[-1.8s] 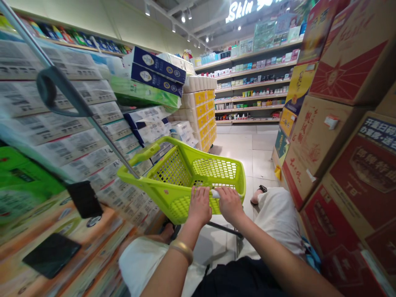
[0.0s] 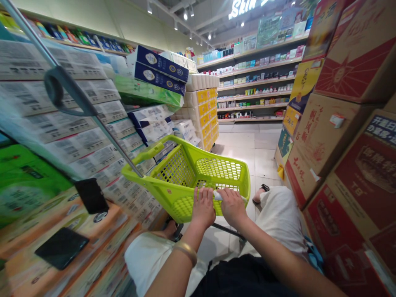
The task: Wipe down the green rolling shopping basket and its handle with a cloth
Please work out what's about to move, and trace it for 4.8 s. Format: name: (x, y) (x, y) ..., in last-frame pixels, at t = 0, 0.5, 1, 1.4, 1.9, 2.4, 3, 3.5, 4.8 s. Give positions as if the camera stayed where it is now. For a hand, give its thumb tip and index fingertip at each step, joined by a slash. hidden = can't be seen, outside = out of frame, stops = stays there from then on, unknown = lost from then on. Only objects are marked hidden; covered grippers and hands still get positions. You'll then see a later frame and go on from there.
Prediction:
green plastic shopping cart: (192, 177) (193, 176) (192, 177) (192, 177) (192, 178) (194, 178) (204, 171) (206, 171) (209, 168)
small white cloth: (218, 195) (217, 195) (220, 196) (231, 198) (229, 199) (233, 201) (225, 205) (219, 207) (207, 207)
left hand: (212, 209)/(213, 190) (213, 208)/(213, 190) (213, 209)/(213, 190) (212, 209)/(214, 190) (212, 209)/(214, 191) (215, 210)/(216, 192) (205, 201)/(208, 184) (196, 215)/(204, 196) (204, 212)/(205, 200)
right hand: (225, 198)/(218, 193) (224, 198)/(217, 192) (227, 200)/(220, 194) (236, 202)/(228, 195) (235, 203)/(226, 195) (240, 206)/(231, 197) (234, 210)/(222, 198) (224, 209)/(215, 203) (213, 209)/(208, 205)

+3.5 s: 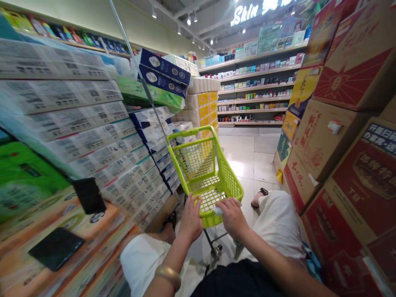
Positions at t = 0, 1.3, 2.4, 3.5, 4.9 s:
small white cloth: (218, 210) (205, 210) (205, 211) (219, 206) (209, 211)
left hand: (193, 217)/(202, 199) (202, 215)/(204, 202) stops
right hand: (223, 212)/(213, 206) (211, 212)/(206, 208) (210, 212)/(207, 209) (221, 208)/(216, 205) (214, 211)/(210, 208)

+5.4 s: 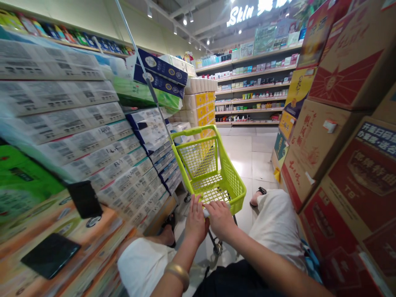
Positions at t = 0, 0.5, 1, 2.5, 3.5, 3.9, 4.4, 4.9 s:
green plastic shopping cart: (207, 172) (206, 171) (206, 173) (216, 176) stops
small white cloth: (206, 211) (211, 209) (225, 207) (203, 220) (205, 218) (215, 201) (216, 201) (217, 196)
left hand: (204, 216)/(205, 204) (203, 216)/(205, 204) (195, 218)/(198, 207) (203, 224)/(204, 222) (208, 222)/(203, 222) stops
right hand: (210, 212)/(205, 208) (217, 210)/(211, 206) (231, 208)/(223, 204) (205, 225)/(204, 218) (204, 217)/(207, 215) (211, 201)/(214, 202) (211, 201)/(213, 203) (213, 197)/(215, 199)

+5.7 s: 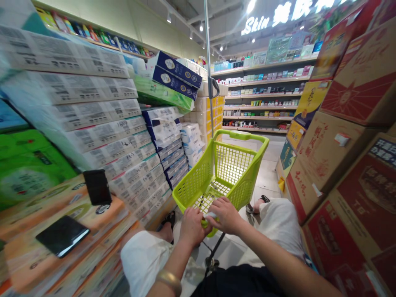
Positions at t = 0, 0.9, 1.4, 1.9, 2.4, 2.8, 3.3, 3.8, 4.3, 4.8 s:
small white cloth: (211, 215) (213, 205) (222, 196) (221, 191) (222, 190) (223, 190) (221, 196) stops
right hand: (208, 216)/(211, 214) (210, 202)/(211, 206) (217, 198)/(217, 198) (221, 194)/(216, 192) (219, 197)/(218, 198) (221, 193)/(220, 194) (221, 198)/(219, 196) stops

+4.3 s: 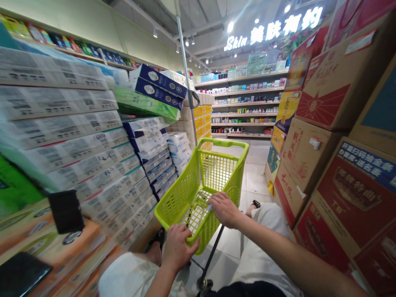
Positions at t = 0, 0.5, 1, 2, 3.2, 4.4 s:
green plastic shopping cart: (204, 192) (203, 193) (203, 192) (202, 193) (206, 190) (208, 180)
small white cloth: (210, 207) (209, 207) (211, 203) (210, 202) (198, 221) (210, 193)
left hand: (196, 238)/(191, 242) (195, 237)/(190, 241) (196, 237)/(191, 241) (195, 238)/(190, 242) (196, 233)/(190, 237) (195, 218)/(189, 221)
right hand: (213, 209)/(206, 207) (211, 208)/(206, 208) (209, 207)/(208, 207) (208, 208)/(207, 208) (198, 223)/(198, 219) (207, 193)/(208, 194)

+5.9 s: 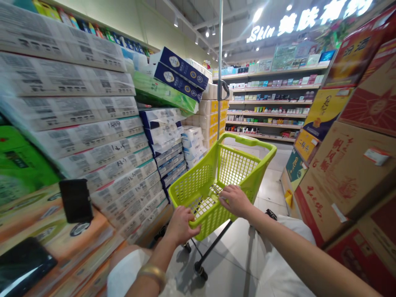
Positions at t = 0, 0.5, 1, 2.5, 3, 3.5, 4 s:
green plastic shopping cart: (222, 183) (219, 183) (220, 183) (219, 189) (216, 192) stops
small white cloth: (221, 199) (212, 199) (220, 196) hidden hidden hidden hidden
left hand: (199, 226)/(193, 227) (205, 219)/(205, 202) (213, 221)/(212, 205) (197, 211)/(198, 215) (199, 215)/(199, 217) (200, 217)/(200, 218) (202, 218)/(202, 221)
right hand: (219, 199)/(220, 200) (210, 202)/(210, 203) (219, 198)/(220, 199) (234, 188)/(234, 192) (226, 196)/(227, 199) (229, 197)/(230, 200) (231, 196)/(232, 200)

